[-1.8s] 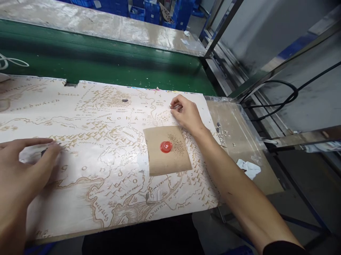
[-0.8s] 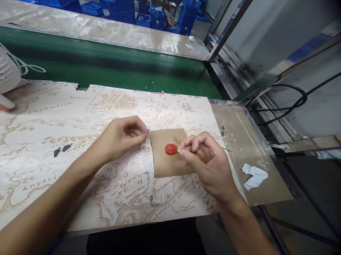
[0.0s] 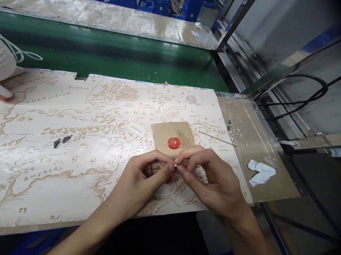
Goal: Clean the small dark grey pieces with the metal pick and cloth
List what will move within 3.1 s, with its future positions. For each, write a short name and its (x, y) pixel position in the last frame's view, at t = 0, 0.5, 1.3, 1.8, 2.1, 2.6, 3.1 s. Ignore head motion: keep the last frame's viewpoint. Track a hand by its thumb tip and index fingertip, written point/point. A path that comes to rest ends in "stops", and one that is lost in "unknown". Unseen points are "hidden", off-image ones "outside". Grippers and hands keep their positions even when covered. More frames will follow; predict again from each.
small dark grey piece: hidden hidden hidden (167, 159) (167, 158) (169, 159) (178, 160)
tiny metal pin: (175, 165) (177, 163) (180, 142) (177, 144) (178, 145) (183, 151) (183, 161)
left hand: (182, 166)/(179, 171) (186, 165)/(180, 170) (166, 158)/(165, 160) (172, 158)/(166, 159) (171, 158)/(170, 158) (173, 158)/(171, 159) (181, 159)/(182, 159)
right hand: (181, 171)/(189, 174) (179, 165)/(191, 171) (186, 146)/(190, 148) (183, 147)/(186, 149) (186, 148)/(188, 150) (188, 155)/(190, 155) (184, 159)/(199, 163)

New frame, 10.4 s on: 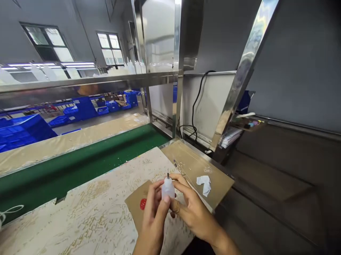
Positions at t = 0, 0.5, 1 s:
small translucent plastic squeeze bottle: (168, 190) (176, 211) (180, 219)
left hand: (164, 191)/(163, 182) (177, 207)/(177, 203) (189, 216)/(185, 227)
right hand: (163, 203)/(159, 189) (185, 199)/(184, 198) (182, 200)/(186, 205)

